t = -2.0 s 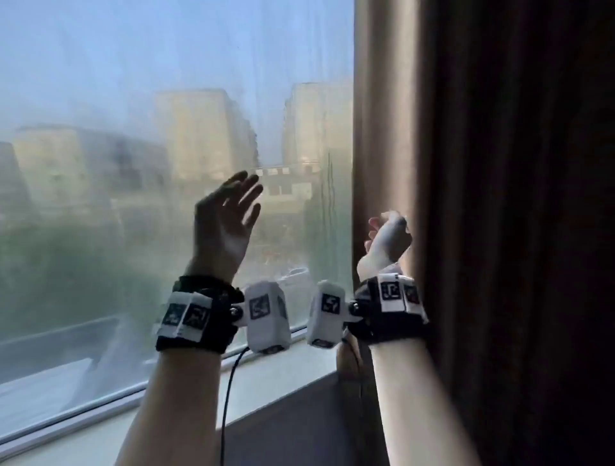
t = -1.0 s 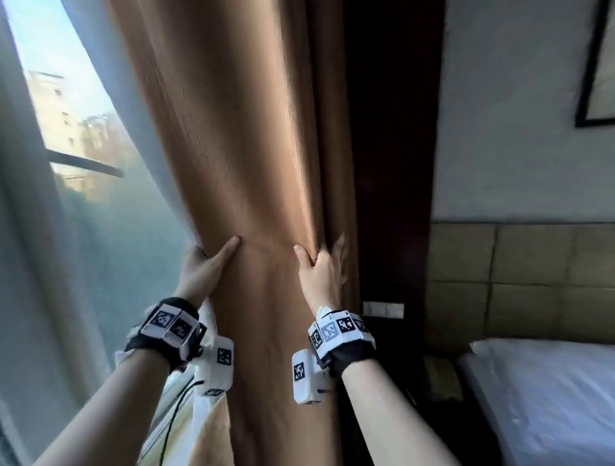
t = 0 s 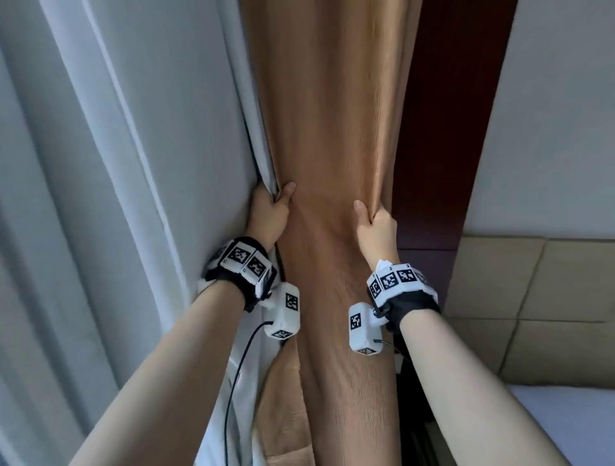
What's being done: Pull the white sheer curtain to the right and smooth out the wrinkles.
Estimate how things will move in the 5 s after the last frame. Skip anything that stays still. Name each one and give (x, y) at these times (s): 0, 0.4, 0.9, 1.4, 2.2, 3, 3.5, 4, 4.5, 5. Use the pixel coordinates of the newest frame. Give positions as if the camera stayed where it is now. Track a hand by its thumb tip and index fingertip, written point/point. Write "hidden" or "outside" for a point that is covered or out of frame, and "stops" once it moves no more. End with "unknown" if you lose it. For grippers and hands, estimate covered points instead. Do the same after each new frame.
brown curtain: (329, 202) (320, 179) (321, 188) (338, 195) (478, 331) (522, 244) (497, 274) outside outside outside
white sheer curtain: (159, 183) (159, 183) (159, 183) (159, 183) (159, 183) (201, 235) (293, 256) (322, 272) (356, 292) (320, 296)
left hand: (291, 180)/(283, 178) (288, 167)/(280, 165) (280, 208)/(268, 198) (330, 435)/(251, 354) outside outside unknown
right hand: (358, 202)/(359, 202) (345, 188)/(345, 188) (349, 219)/(354, 221) (236, 443)/(252, 328) unknown

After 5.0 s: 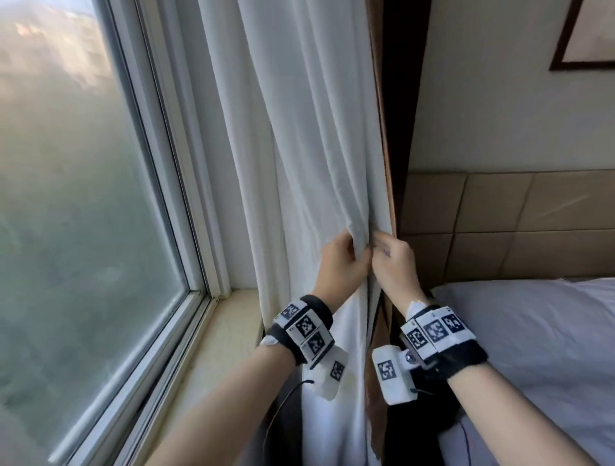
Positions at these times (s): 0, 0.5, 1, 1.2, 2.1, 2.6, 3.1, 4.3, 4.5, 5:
brown curtain: (388, 178) (383, 179) (395, 172) (398, 176) (367, 178) (370, 178) (393, 183) (370, 181) (370, 185) (383, 166)
white sheer curtain: (317, 211) (316, 217) (319, 205) (325, 212) (302, 216) (314, 225) (324, 216) (310, 217) (307, 220) (320, 223)
left hand: (369, 247)/(368, 248) (297, 235)/(296, 223) (333, 229)/(332, 232) (321, 226)/(316, 236) (344, 279)/(353, 268) (300, 220)/(304, 228) (339, 240)/(341, 242) (345, 267)/(360, 250) (328, 275)/(343, 255) (295, 237)/(288, 231)
right hand: (373, 246)/(356, 224) (380, 248)/(368, 233) (386, 247)/(375, 236) (391, 248)/(383, 230) (341, 247)/(342, 255) (359, 253)/(365, 269) (371, 246)/(371, 252) (345, 257)/(333, 250) (338, 259)/(335, 249) (373, 260)/(359, 252)

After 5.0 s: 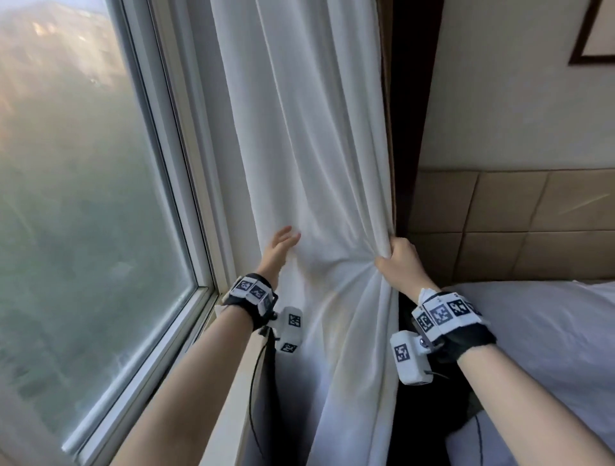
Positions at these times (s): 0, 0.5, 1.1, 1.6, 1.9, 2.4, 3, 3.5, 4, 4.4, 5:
brown curtain: (392, 163) (398, 172) (391, 182) (364, 187) (368, 190) (372, 173) (390, 184) (374, 195) (373, 194) (382, 170) (395, 181)
white sheer curtain: (327, 221) (333, 219) (320, 225) (305, 224) (305, 226) (316, 221) (324, 227) (310, 226) (310, 229) (320, 212) (332, 221)
left hand: (302, 235)/(295, 228) (350, 248)/(364, 251) (288, 243)/(290, 255) (344, 281)/(348, 269) (326, 284)/(341, 275) (318, 231)/(324, 241) (299, 235)/(300, 244) (341, 268)/(339, 265) (308, 269)/(314, 259) (324, 234)/(335, 241) (321, 237)/(316, 247)
right hand: (380, 259)/(367, 251) (382, 251)/(378, 250) (376, 253)/(373, 241) (331, 261)/(325, 260) (341, 261)/(343, 262) (359, 258)/(356, 268) (370, 247)/(374, 248) (348, 265)/(342, 254) (348, 256)/(350, 259) (367, 256)/(359, 260) (378, 252)/(376, 250)

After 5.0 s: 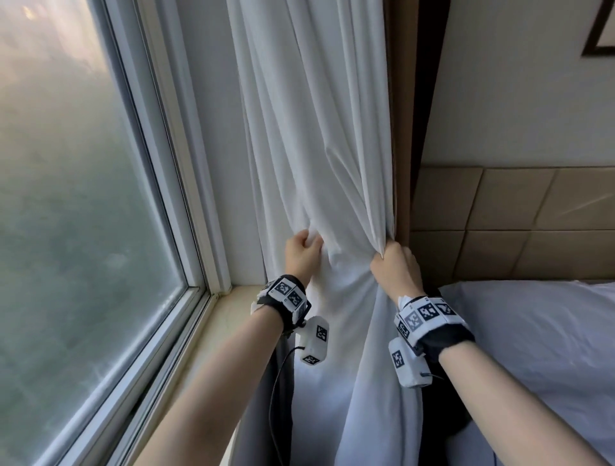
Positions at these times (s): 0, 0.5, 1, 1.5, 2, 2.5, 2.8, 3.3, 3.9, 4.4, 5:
brown curtain: (402, 178) (386, 192) (383, 199) (385, 178) (393, 182) (379, 181) (380, 181) (380, 184) (386, 179) (385, 183) (385, 189)
white sheer curtain: (332, 221) (315, 229) (308, 237) (319, 217) (327, 218) (306, 216) (308, 218) (310, 222) (319, 216) (319, 220) (315, 224)
left hand: (320, 238)/(314, 249) (327, 276)/(318, 266) (339, 302)/(358, 283) (316, 240)/(325, 249) (315, 255)/(323, 256) (331, 271)/(322, 273) (349, 294)/(359, 280) (279, 251)/(271, 240) (336, 257)/(344, 259) (310, 258)/(294, 270) (360, 305)/(375, 286)
right hand: (381, 256)/(379, 253) (360, 270)/(363, 255) (341, 257)/(346, 262) (357, 264)/(352, 268) (366, 255)/(362, 253) (350, 265)/(353, 262) (345, 236)/(335, 261) (350, 257)/(363, 265) (352, 251)/(364, 261) (361, 260)/(363, 257) (339, 250)/(350, 260)

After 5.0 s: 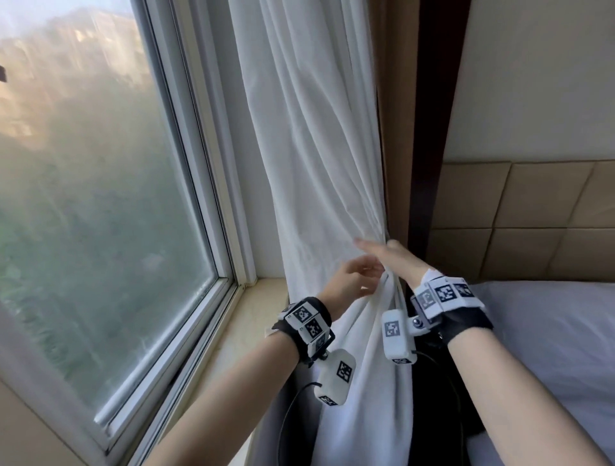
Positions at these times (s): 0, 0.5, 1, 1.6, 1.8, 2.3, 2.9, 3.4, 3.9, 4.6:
brown curtain: (397, 183) (405, 164) (405, 179) (405, 174) (406, 175) (408, 171) (406, 145) (407, 156) (408, 155) (403, 178)
white sheer curtain: (332, 216) (338, 198) (344, 207) (334, 203) (335, 202) (338, 207) (342, 193) (344, 197) (342, 196) (340, 210)
left hand: (372, 290)/(387, 273) (329, 225)/(330, 227) (344, 241)/(355, 241) (348, 238)/(343, 246) (371, 238)/(358, 242) (353, 235)/(371, 251) (347, 232)/(347, 234) (324, 233)/(323, 241) (372, 264)/(379, 258) (335, 242)/(336, 242)
right hand: (353, 239)/(364, 250) (373, 244)/(379, 247) (367, 241)/(373, 240) (378, 245)/(383, 243) (380, 251)/(385, 245) (373, 253)/(382, 252) (379, 252)/(384, 259) (381, 251)/(387, 255) (381, 255)/(383, 257) (374, 243)/(392, 243)

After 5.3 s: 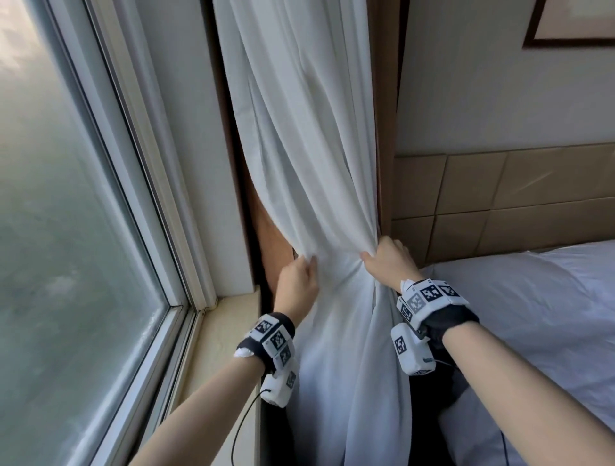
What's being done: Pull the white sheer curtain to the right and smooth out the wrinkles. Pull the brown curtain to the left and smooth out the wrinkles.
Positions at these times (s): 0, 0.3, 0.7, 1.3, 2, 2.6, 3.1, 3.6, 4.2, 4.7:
brown curtain: (386, 178) (385, 179) (385, 176) (384, 165) (365, 184) (366, 195) (382, 190) (376, 197) (349, 210) (342, 213)
white sheer curtain: (332, 221) (332, 219) (333, 215) (333, 201) (311, 199) (308, 217) (316, 208) (328, 203) (291, 198) (279, 196)
left hand: (315, 259)/(314, 277) (361, 281)/(357, 291) (339, 275)/(348, 279) (270, 246)/(277, 247) (358, 250)/(318, 236) (321, 261)/(302, 239) (321, 265)/(334, 253) (378, 238)/(354, 264) (326, 253)/(320, 257) (319, 256)/(311, 256)
right hand: (364, 254)/(375, 253) (354, 249)/(362, 256) (354, 252)/(371, 254) (350, 246)/(366, 252) (327, 283)/(326, 269) (344, 278)/(328, 257) (373, 269)/(382, 234) (355, 288)/(354, 250) (346, 319)/(347, 306) (353, 360)/(338, 338)

